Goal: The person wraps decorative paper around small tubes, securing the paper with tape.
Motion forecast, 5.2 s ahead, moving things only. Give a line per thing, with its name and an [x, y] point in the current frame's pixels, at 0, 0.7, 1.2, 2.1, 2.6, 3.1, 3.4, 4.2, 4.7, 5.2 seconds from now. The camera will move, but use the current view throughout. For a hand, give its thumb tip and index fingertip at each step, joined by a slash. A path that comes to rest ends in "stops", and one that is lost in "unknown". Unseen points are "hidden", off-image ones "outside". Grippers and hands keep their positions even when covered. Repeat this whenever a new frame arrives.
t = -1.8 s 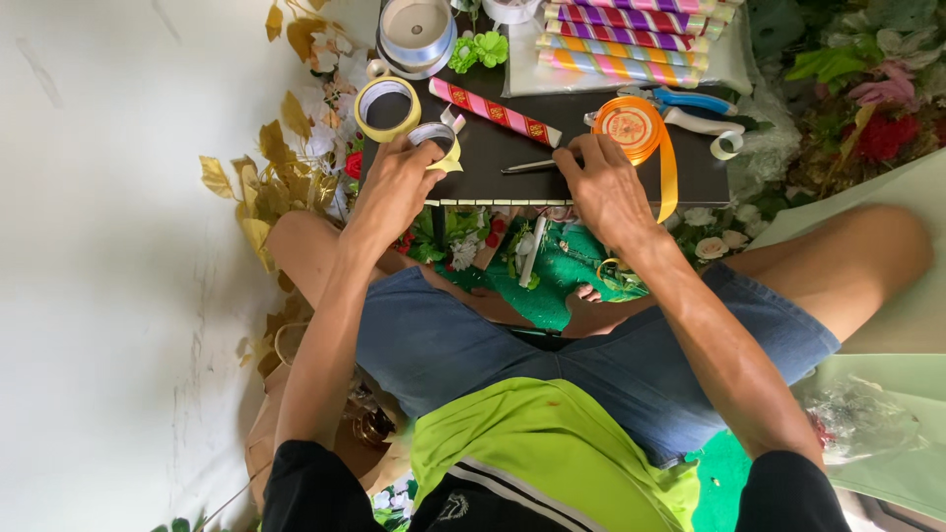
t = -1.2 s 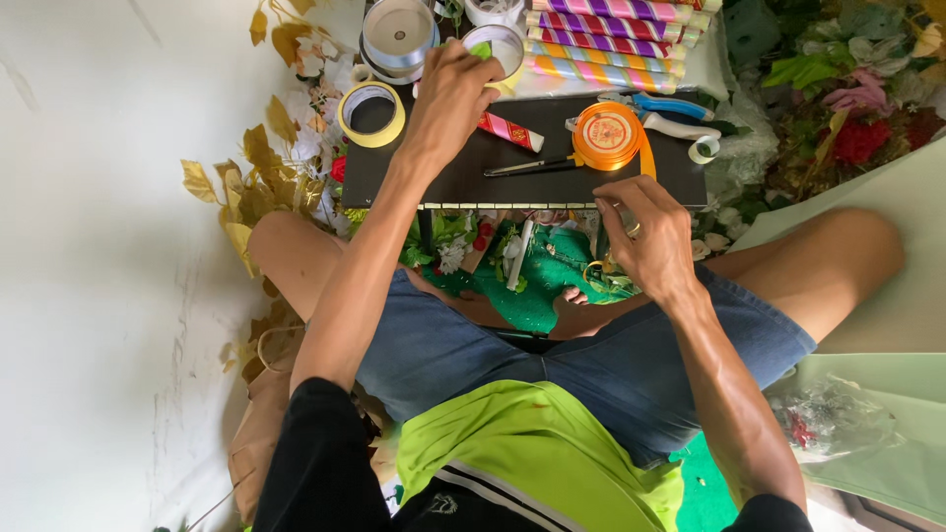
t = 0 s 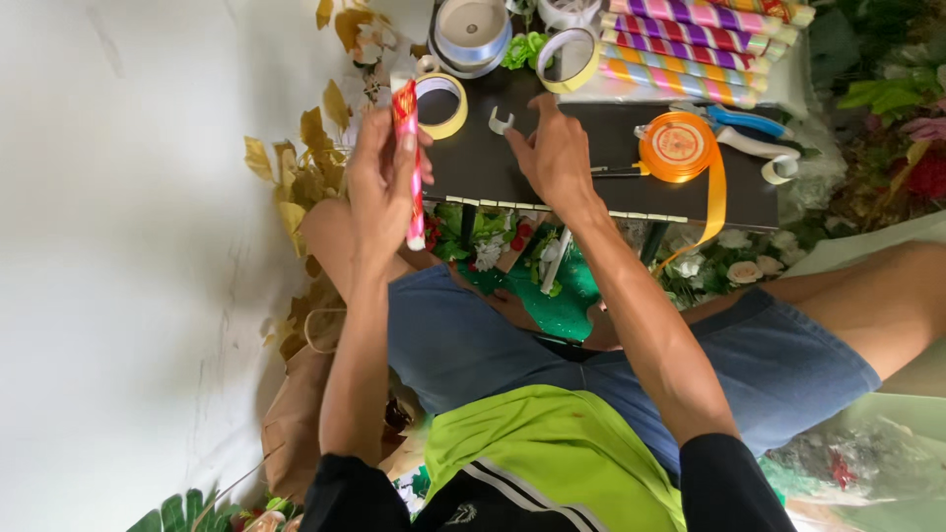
pink and red wrapped tube: [409, 160] [498, 293] [519, 288] [503, 308] [503, 327] [495, 333] [495, 337] [496, 341] stops
small white curved tube piece: [501, 121] [518, 219] [550, 230] [523, 246] [510, 266] [497, 279] [498, 283] [498, 289] stops
left hand: [409, 133]/[416, 121] [509, 271]/[506, 235] [525, 279]/[521, 235] [513, 272]/[520, 240] [481, 258]/[519, 257] [490, 275]/[503, 276] [495, 280]/[502, 282] [500, 288]/[505, 277] [511, 295]/[516, 279] [518, 300]/[531, 287]
right hand: [510, 132]/[530, 105] [539, 227]/[531, 220] [564, 235]/[555, 221] [540, 252]/[529, 236] [520, 267]/[519, 263] [508, 277]/[506, 270] [507, 283]/[505, 273] [505, 288]/[505, 283] [508, 292]/[508, 287] [508, 296]/[504, 288]

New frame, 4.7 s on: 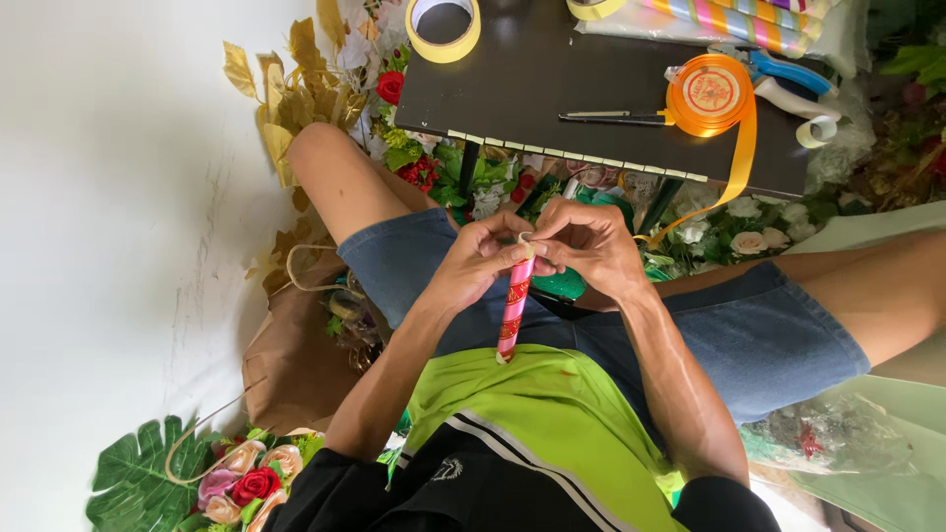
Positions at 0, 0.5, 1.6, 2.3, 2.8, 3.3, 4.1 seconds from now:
pink and red wrapped tube: [516, 301] [518, 302] [501, 282] [508, 291] [518, 299] [519, 283] [521, 286]
small white curved tube piece: [525, 244] [527, 244] [486, 230] [497, 247] [511, 270] stops
small yellow tape strip: hidden hidden [695, 174] [701, 177] [591, 229] [531, 277] [526, 277]
left hand: [535, 250]/[540, 234] [544, 256]/[558, 243] [495, 236]/[505, 231] [514, 258]/[516, 243] [533, 285]/[529, 263] stops
right hand: [532, 247]/[532, 241] [531, 252]/[528, 242] [711, 173]/[696, 188] [704, 174]/[698, 188] [590, 259]/[601, 232] [543, 281]/[541, 281] [537, 281]/[537, 279]

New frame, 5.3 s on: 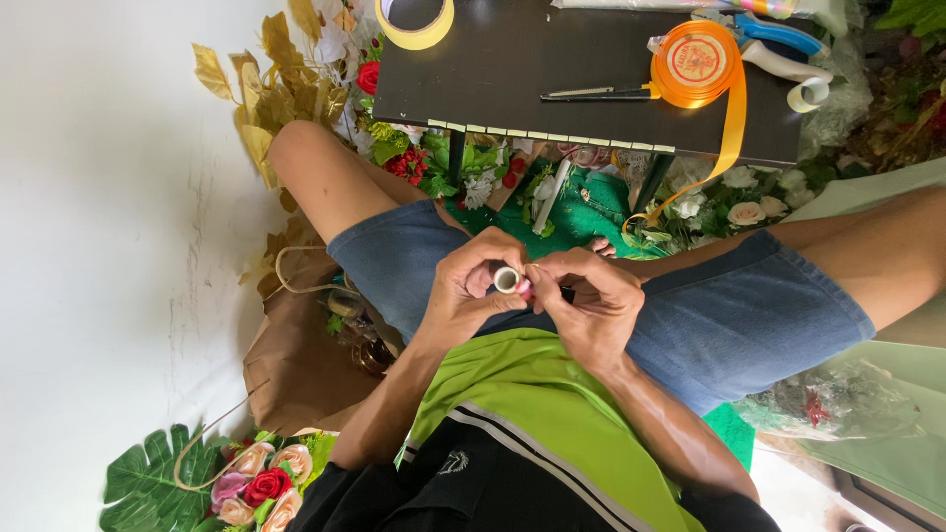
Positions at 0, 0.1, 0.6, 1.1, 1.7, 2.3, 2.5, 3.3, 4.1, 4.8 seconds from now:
small white curved tube piece: [506, 281] [513, 291] [506, 277] [512, 276] [516, 275] [517, 272] [517, 274] [493, 236] [502, 241] [509, 245]
small yellow tape strip: [526, 273] [537, 263] [553, 260] [554, 251] [554, 242] [560, 233] [555, 218] [528, 244] [512, 248] [518, 252]
left hand: [532, 300]/[524, 268] [538, 309]/[530, 278] [528, 293]/[521, 264] [533, 293]/[524, 264] [537, 287]/[532, 262] [530, 280]/[532, 261] [526, 286]/[532, 253] [500, 241]/[515, 224] [506, 250]/[518, 230] [513, 252]/[526, 234]
right hand: [526, 271]/[532, 268] [537, 264]/[544, 264] [529, 285]/[555, 256] [526, 284]/[554, 255] [526, 275]/[556, 244] [525, 276]/[568, 236] [519, 280]/[559, 221] [529, 253]/[536, 243] [513, 253]/[518, 245] [523, 251]/[523, 248]

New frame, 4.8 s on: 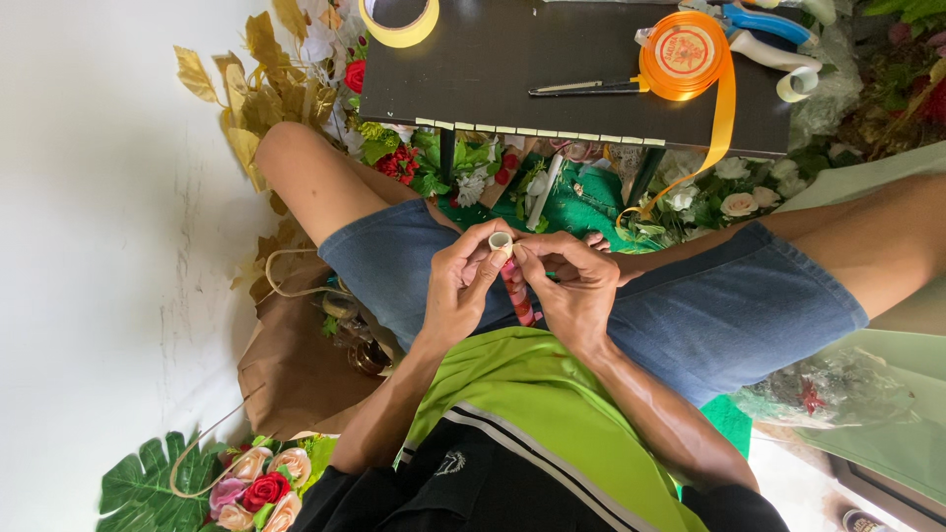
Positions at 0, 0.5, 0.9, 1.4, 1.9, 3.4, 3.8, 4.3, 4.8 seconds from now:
pink and red wrapped tube: [514, 282] [514, 283] [520, 284] [520, 282] [500, 263] [506, 283] [502, 296] [495, 294] [486, 305]
small white curved tube piece: [500, 244] [499, 246] [511, 249] [514, 243] [471, 211] hidden hidden hidden hidden
small yellow tape strip: [508, 251] [506, 253] [514, 256] [515, 250] [472, 216] hidden hidden hidden hidden
left hand: [504, 251]/[516, 232] [501, 253]/[513, 233] [510, 256]/[520, 235] [525, 255]/[527, 231] [487, 217]/[477, 204] [527, 267]/[535, 255] [519, 265]/[540, 264] [506, 252]/[530, 257] [504, 261]/[525, 276]
right hand: [514, 249]/[514, 247] [515, 251]/[515, 249] [530, 247]/[537, 241] [522, 250]/[523, 240] [506, 264]/[514, 220] [545, 255]/[557, 226] [536, 250]/[544, 233] [527, 247]/[522, 233] [498, 251]/[492, 255]

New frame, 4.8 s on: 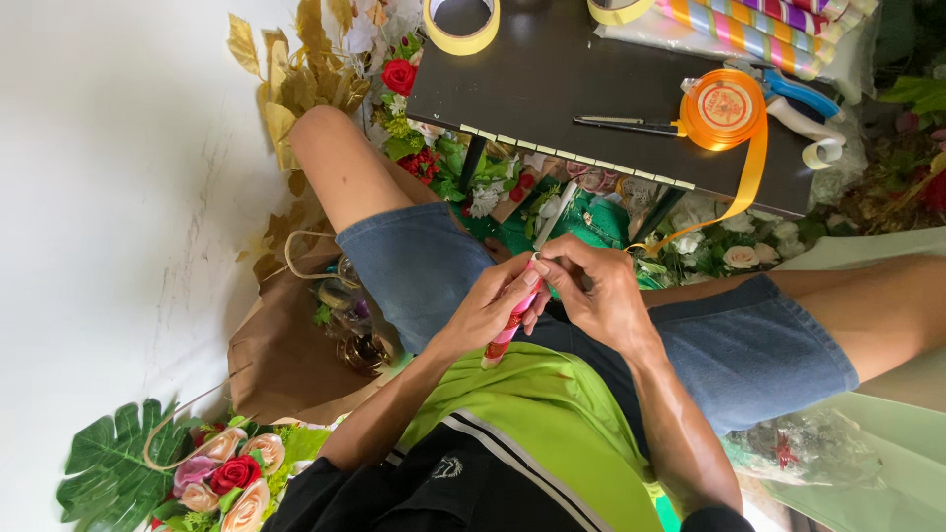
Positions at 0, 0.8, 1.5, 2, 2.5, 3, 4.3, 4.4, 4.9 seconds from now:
pink and red wrapped tube: [513, 313] [492, 304] [490, 299] [484, 255] [491, 241] [513, 267] [555, 329] [544, 324] [538, 325]
small white curved tube piece: hidden hidden hidden hidden hidden outside [611, 286] [604, 280] [567, 268]
left hand: [536, 273]/[552, 290] [496, 253]/[519, 259] [491, 243]/[515, 247] [485, 203]/[507, 214] [499, 189]/[519, 202] [530, 211]/[547, 219] [582, 296]/[594, 282] [573, 289]/[585, 275] [567, 285]/[575, 276]
right hand: [536, 262]/[530, 265] [503, 240]/[499, 216] [576, 144]/[572, 148] outside outside outside [613, 264]/[586, 263] [612, 264]/[584, 252] [575, 271]/[575, 261]

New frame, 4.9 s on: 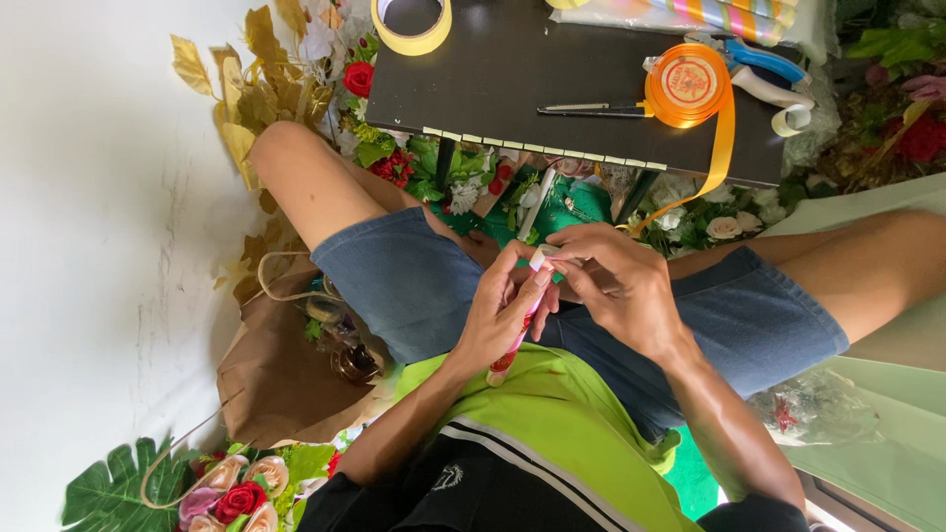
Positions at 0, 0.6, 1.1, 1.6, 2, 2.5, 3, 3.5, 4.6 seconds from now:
pink and red wrapped tube: [519, 319] [518, 318] [521, 318] [518, 259] [509, 271] [510, 282] [514, 297] [510, 316] [491, 316]
small white curved tube piece: [541, 257] [536, 255] [543, 260] [564, 195] [554, 199] [547, 210] [552, 237] [530, 257] [519, 276]
left hand: [545, 274]/[553, 263] [536, 269]/[547, 269] [544, 270]/[553, 274] [546, 190]/[562, 196] [530, 193]/[564, 211] [530, 209]/[568, 226] [527, 222]/[562, 251] [515, 259]/[539, 262] [499, 270]/[524, 258]
right hand: [550, 260]/[549, 249] [567, 290]/[546, 269] [556, 263]/[542, 247] [541, 169]/[534, 183] [536, 179]/[523, 185] [547, 195]/[530, 202] [545, 229]/[534, 227] [529, 264]/[509, 240] [526, 290]/[539, 263]

